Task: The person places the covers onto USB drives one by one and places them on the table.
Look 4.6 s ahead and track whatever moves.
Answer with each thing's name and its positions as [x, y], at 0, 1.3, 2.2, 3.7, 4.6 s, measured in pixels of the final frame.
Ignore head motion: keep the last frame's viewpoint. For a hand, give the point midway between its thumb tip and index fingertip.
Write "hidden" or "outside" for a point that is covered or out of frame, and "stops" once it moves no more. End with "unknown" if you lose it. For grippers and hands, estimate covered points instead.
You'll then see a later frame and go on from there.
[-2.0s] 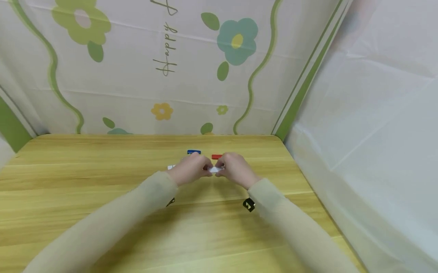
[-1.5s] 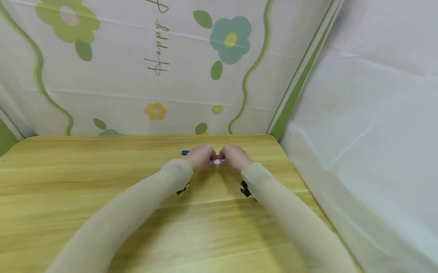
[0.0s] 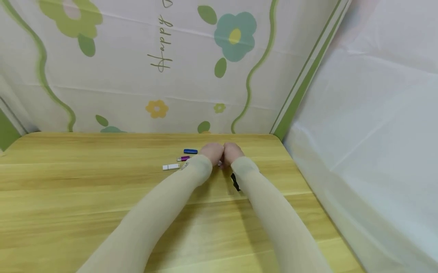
pink USB drive: [258, 195] [258, 195] [258, 195] [256, 197] [233, 196]
left hand: [219, 160] [218, 160] [219, 168] [227, 196] [198, 196]
right hand: [223, 163] [222, 163] [237, 165] [256, 200] [232, 201]

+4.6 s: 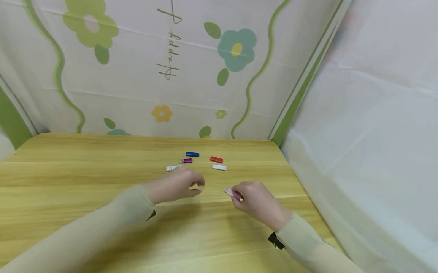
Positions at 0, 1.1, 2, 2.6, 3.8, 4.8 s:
pink USB drive: [233, 194] [186, 208] [182, 212] [181, 214] [189, 205] [226, 178]
clear USB cap: hidden [174, 205] [174, 212] [175, 214] hidden hidden
left hand: [201, 193] [175, 209] [172, 217] [174, 220] [186, 212] [224, 179]
right hand: [232, 199] [185, 213] [178, 217] [179, 218] [190, 208] [226, 181]

